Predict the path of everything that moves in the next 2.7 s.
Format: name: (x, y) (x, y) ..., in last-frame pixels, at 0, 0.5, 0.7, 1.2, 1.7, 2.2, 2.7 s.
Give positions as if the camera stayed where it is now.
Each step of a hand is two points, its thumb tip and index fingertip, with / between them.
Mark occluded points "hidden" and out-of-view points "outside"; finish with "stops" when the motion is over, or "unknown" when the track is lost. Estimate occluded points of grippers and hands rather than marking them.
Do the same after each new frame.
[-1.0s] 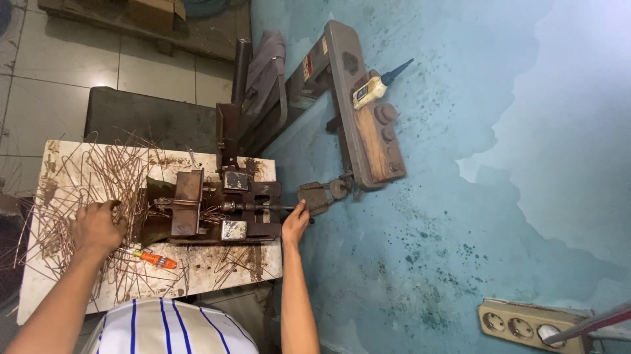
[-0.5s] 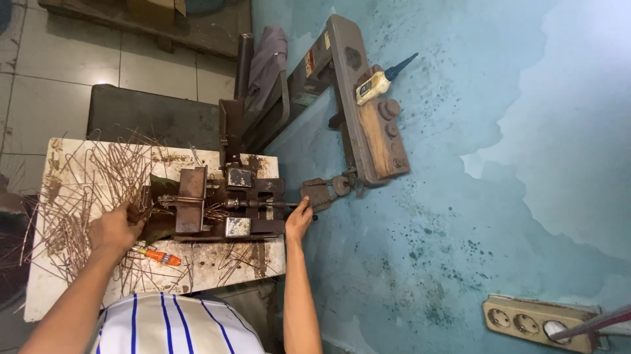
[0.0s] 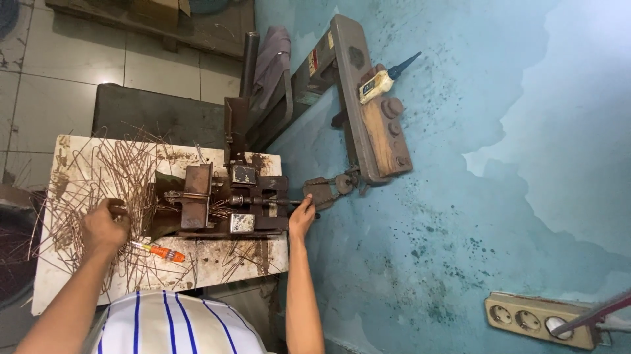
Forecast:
thin bent copper wire: hidden (135, 197) (132, 191) (118, 173) (193, 194) (203, 198) (207, 198)
left hand: (127, 222)/(123, 210) (123, 217)/(125, 191) (141, 199)/(138, 188) (125, 182)/(111, 143) (194, 197)/(177, 167) (172, 214)/(164, 192) (196, 228)/(202, 193)
right hand: (311, 196)/(309, 193) (311, 197)/(309, 195) (311, 197)/(307, 195) (310, 196)/(309, 200) (212, 214)/(210, 207) (242, 203)/(239, 203) (245, 212)/(221, 193)

